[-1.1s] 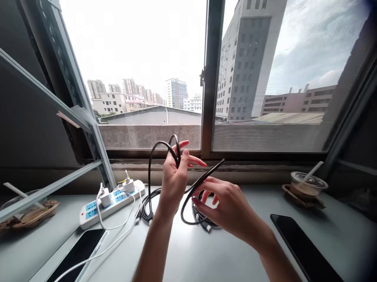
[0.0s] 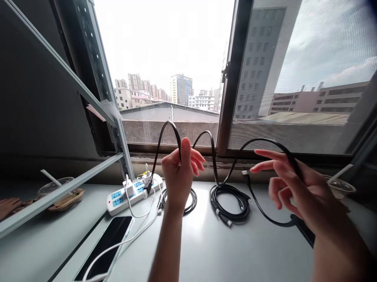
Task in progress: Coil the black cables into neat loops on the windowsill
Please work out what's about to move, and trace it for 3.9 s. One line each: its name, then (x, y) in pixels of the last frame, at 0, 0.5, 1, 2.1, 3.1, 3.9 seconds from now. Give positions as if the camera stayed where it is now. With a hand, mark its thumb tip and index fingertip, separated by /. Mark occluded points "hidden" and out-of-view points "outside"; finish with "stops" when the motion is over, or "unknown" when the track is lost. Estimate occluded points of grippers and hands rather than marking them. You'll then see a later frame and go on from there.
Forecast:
black cable with large plugs: (221, 168) (222, 157) (243, 166) (272, 170) (287, 162) (247, 155)
left hand: (187, 139)/(203, 165) (237, 155)/(234, 192) (275, 188)/(273, 220) (243, 158)/(239, 151) (251, 168)/(255, 197) (222, 153)/(204, 138)
right hand: (272, 162)/(257, 152) (258, 161)/(231, 159) (259, 166)/(245, 152) (284, 179)/(282, 173) (329, 158)/(343, 195) (265, 153)/(265, 142)

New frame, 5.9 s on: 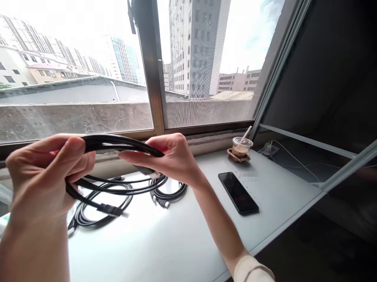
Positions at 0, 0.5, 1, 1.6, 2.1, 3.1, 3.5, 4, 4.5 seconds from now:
black cable with large plugs: (115, 163) (100, 170) (124, 167) (165, 155) (170, 181) (170, 186) stops
right hand: (122, 159)/(135, 165) (126, 162)/(125, 132) (145, 138)/(135, 128) (177, 135)/(175, 127) (180, 171)/(180, 166) (182, 161)/(178, 165) (194, 157)/(191, 158) (196, 161)/(198, 160) (200, 163)/(199, 161)

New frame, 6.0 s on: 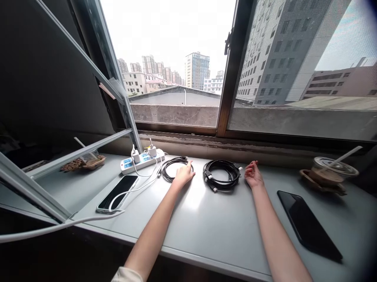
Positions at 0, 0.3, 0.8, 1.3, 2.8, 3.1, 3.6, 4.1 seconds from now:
black cable with dark plugs: (176, 169) (180, 164) (187, 169) (178, 155) (219, 114) (215, 128) (221, 134) (212, 136)
left hand: (194, 172)/(192, 162) (187, 158)/(189, 150) (202, 177)/(198, 173) (183, 145)/(187, 152) (168, 105)/(183, 114) (146, 105)/(166, 121) (180, 107)/(186, 132) (201, 112)/(198, 141)
right hand: (253, 162)/(252, 162) (253, 161)/(251, 161) (251, 161)/(250, 160) (261, 150)/(265, 150) (303, 109)/(294, 111) (316, 111)/(317, 104) (255, 116)/(267, 95) (228, 125)/(236, 109)

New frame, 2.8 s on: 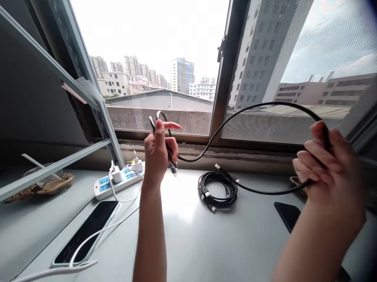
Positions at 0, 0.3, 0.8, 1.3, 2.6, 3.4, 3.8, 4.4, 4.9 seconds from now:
black cable with dark plugs: (230, 133) (226, 152) (235, 160) (220, 159) (234, 164) (239, 150) (245, 144) (231, 144) (223, 155)
left hand: (162, 120)/(181, 130) (130, 120)/(159, 139) (179, 124)/(186, 154) (209, 132)/(204, 168) (230, 154)/(223, 130) (219, 141)/(214, 156) (231, 158)/(234, 180) (213, 132)/(212, 132) (218, 142)/(215, 136)
right hand: (325, 129)/(313, 130) (347, 134)/(349, 127) (278, 138)/(292, 113) (240, 146)/(242, 124) (244, 144)/(240, 130) (260, 134)/(248, 137) (264, 141)/(259, 134) (252, 134)/(254, 126) (239, 139)/(241, 131)

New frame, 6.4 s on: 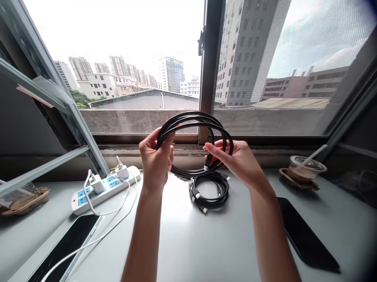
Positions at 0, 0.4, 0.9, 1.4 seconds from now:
black cable with dark plugs: (194, 144) (194, 156) (199, 158) (212, 183)
left hand: (179, 130)/(176, 137) (182, 135)/(180, 131) (191, 132)/(190, 142) (201, 169)/(201, 167)
right hand: (206, 147)/(207, 153) (211, 146)/(213, 171) (211, 143)/(208, 128) unknown

